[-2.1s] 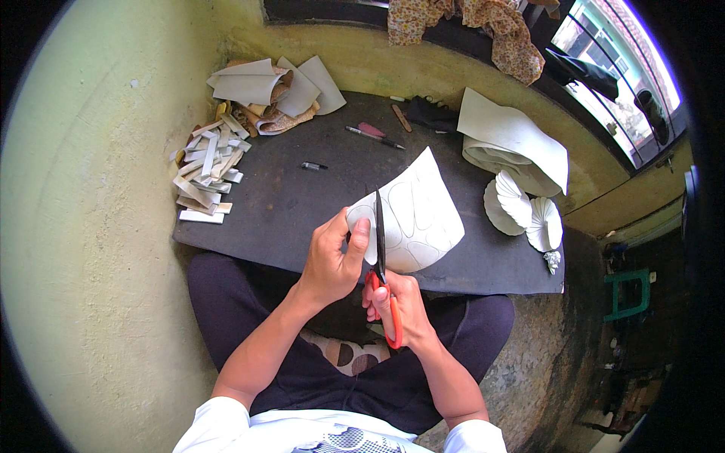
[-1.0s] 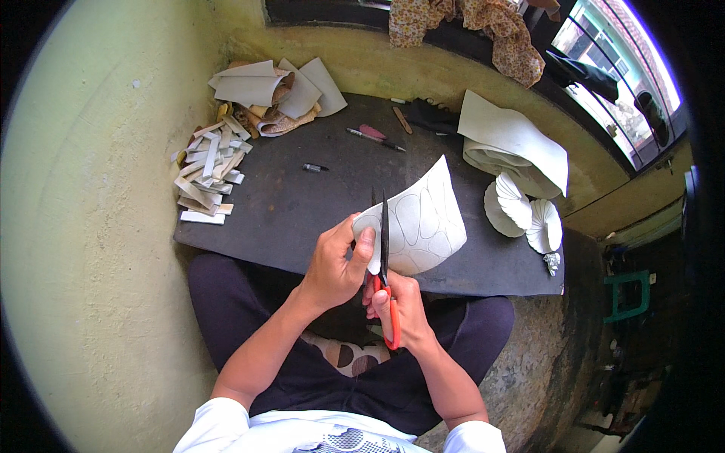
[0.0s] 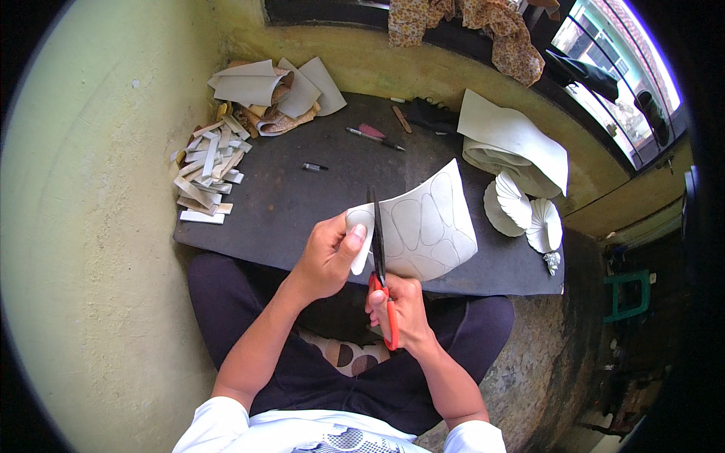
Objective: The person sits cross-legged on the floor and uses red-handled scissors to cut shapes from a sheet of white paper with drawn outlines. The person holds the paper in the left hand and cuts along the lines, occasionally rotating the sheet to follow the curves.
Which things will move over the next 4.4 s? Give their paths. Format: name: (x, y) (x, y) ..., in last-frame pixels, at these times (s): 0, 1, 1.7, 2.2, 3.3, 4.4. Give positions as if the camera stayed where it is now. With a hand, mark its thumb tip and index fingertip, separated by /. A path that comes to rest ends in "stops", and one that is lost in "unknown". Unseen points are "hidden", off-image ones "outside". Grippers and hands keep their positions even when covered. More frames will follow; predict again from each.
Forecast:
white paper sheet with drawn outlines: (424, 228) (425, 241) stops
small white petal-shaped paper cutout: hidden (368, 241) (362, 240) (361, 237) (359, 224) (360, 229)
right hand: (370, 292)/(378, 302) (387, 285)/(378, 298) (387, 290)/(379, 302) (384, 285)/(376, 303) (387, 277)/(384, 301) (389, 282)/(387, 301)

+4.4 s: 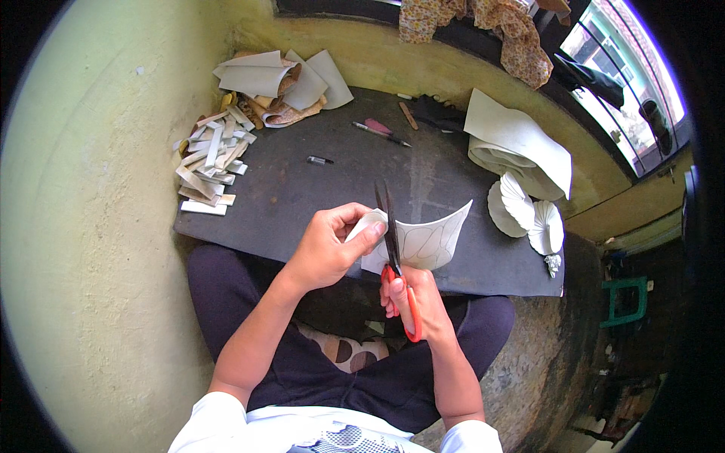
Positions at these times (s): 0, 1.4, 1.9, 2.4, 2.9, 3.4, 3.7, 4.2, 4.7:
small white petal-shaped paper cutout: (366, 224) (356, 224) (350, 223) (354, 227) (352, 227) (349, 218) stops
left hand: (383, 229)/(384, 227) (376, 228)/(378, 230) (373, 229)/(372, 231) (377, 230)/(375, 234) (376, 233)/(373, 236) (373, 226)/(372, 227) (376, 222)/(377, 226) (375, 227)/(374, 232) (372, 230)/(368, 233)
right hand: (395, 279)/(390, 298) (392, 283)/(386, 301) (386, 284)/(384, 303) (388, 279)/(379, 299) (383, 284)/(381, 302) (377, 280)/(377, 300) (381, 277)/(374, 297) (382, 278)/(378, 299) (385, 279)/(383, 305)

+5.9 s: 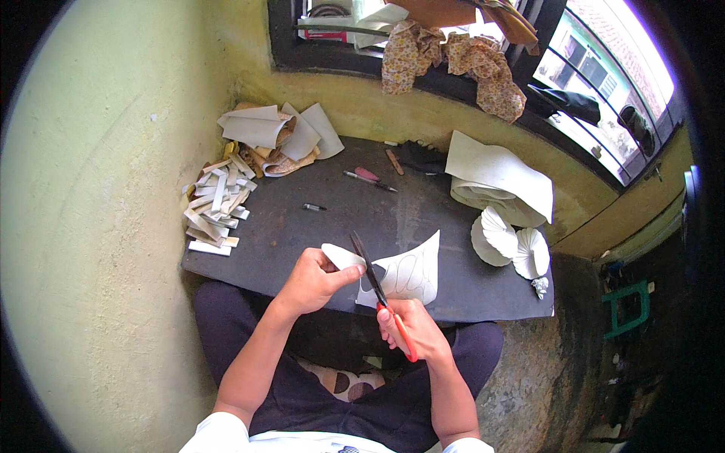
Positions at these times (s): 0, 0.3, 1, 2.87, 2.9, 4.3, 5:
red-handled scissors: (381, 299) (380, 296) (385, 271) (423, 264) (423, 264) (421, 273) (419, 275)
white paper sheet with drawn outlines: (407, 275) (406, 272) (402, 260) (394, 255) (393, 251) (369, 234) (351, 233)
small white petal-shaped paper cutout: (343, 256) (342, 254) (346, 250) (317, 185) stops
left hand: (363, 271)/(361, 268) (361, 266)/(361, 265) (354, 251)/(357, 243) (381, 242)/(376, 223) (375, 238)/(370, 223) (361, 267)/(360, 252) (365, 268)/(358, 247)
right hand: (376, 310)/(387, 330) (375, 303)/(385, 328) (369, 276)/(370, 294) (411, 265)/(407, 284) (410, 266)/(406, 286) (402, 270)/(409, 266) (398, 270)/(403, 270)

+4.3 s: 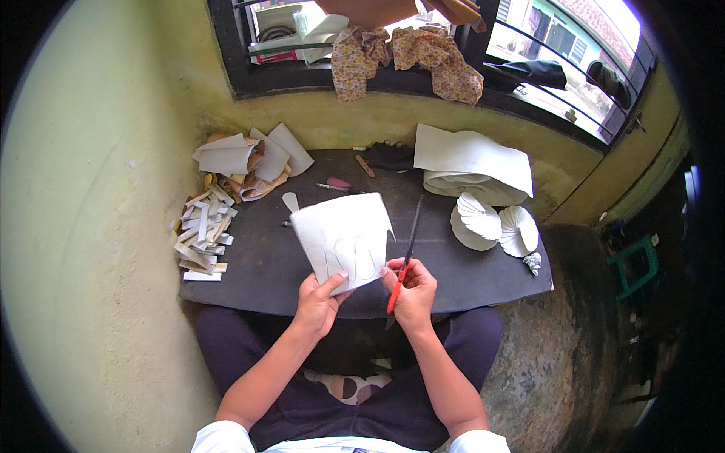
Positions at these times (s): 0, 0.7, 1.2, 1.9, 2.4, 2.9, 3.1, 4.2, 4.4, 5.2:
red-handled scissors: (403, 270) (401, 272) (356, 294) (356, 296) stops
white paper sheet with drawn outlines: (343, 240) (326, 242) (281, 237) (291, 239) (288, 244) (286, 243) (286, 244) (285, 241) (284, 240) (293, 234)
left hand: (342, 273)/(342, 259) (346, 273)/(338, 254) (324, 261)/(308, 248) (333, 265)/(318, 252) (332, 265)/(317, 254) (331, 265)/(315, 254) (332, 266)/(315, 254) (331, 266)/(314, 252) (330, 265)/(314, 252) (333, 269)/(323, 253)
right hand: (384, 269)/(390, 265) (379, 271)/(385, 270) (343, 301)/(347, 311) (343, 304)/(350, 319) (340, 306)/(345, 321) (343, 306)/(348, 323) (343, 305)/(348, 324) (341, 309)/(348, 324) (340, 309)/(349, 326) (341, 310)/(353, 326)

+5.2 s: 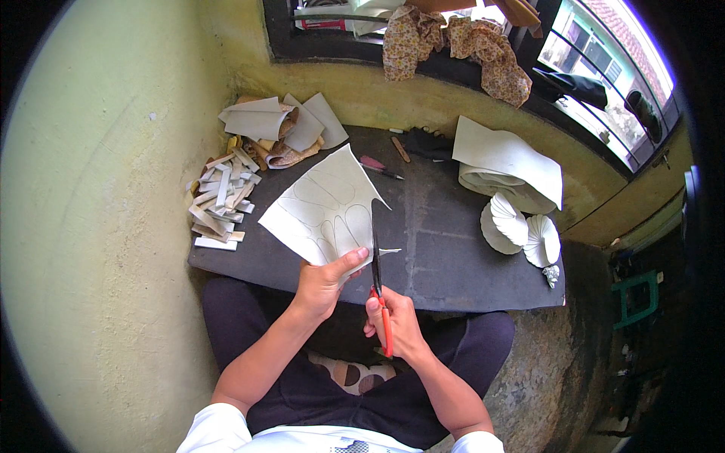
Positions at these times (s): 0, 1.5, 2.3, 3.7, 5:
red-handled scissors: (377, 287) (380, 286) (387, 283) stops
white paper sheet with drawn outlines: (326, 210) (331, 212) (343, 215) stops
left hand: (364, 252)/(353, 234) (367, 257)/(357, 237) (374, 263)/(364, 242) (378, 271)/(369, 245) (365, 274)/(353, 237)
right hand: (366, 297)/(372, 314) (364, 297)/(374, 312) (372, 292)/(381, 305) (376, 294)/(388, 308) (376, 296)/(388, 311)

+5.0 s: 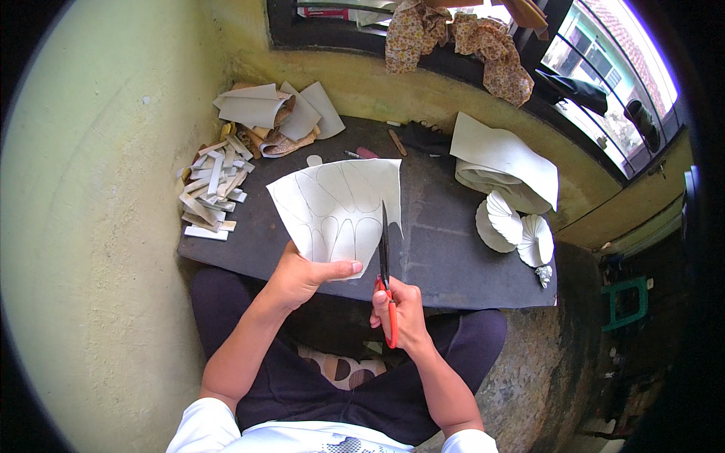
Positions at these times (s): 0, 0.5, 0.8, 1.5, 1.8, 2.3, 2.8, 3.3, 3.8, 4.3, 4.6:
red-handled scissors: (385, 279) (385, 278) (385, 278) (380, 285) (379, 284) (379, 285) (381, 288) (382, 274) (371, 283) stops
white paper sheet with drawn outlines: (342, 212) (339, 212) (335, 211) (329, 215) (329, 214) (329, 215) (325, 216) (355, 185) (331, 197) (340, 199) (342, 198)
left hand: (360, 268)/(348, 229) (358, 267)/(344, 227) (353, 265)/(339, 221) (334, 274)/(320, 216) (334, 275)/(323, 217) (331, 278)/(320, 216) (319, 277)/(314, 222) (299, 211)/(323, 200) (348, 236)/(341, 225) (356, 244)/(349, 228) (356, 245)/(351, 229)
right hand: (371, 290)/(382, 306) (371, 290)/(384, 307) (370, 290)/(387, 308) (369, 296)/(389, 311) (368, 297)/(387, 311) (368, 297)/(389, 312) (370, 302)/(401, 312) (368, 285)/(380, 306) (359, 295)/(368, 312) stops

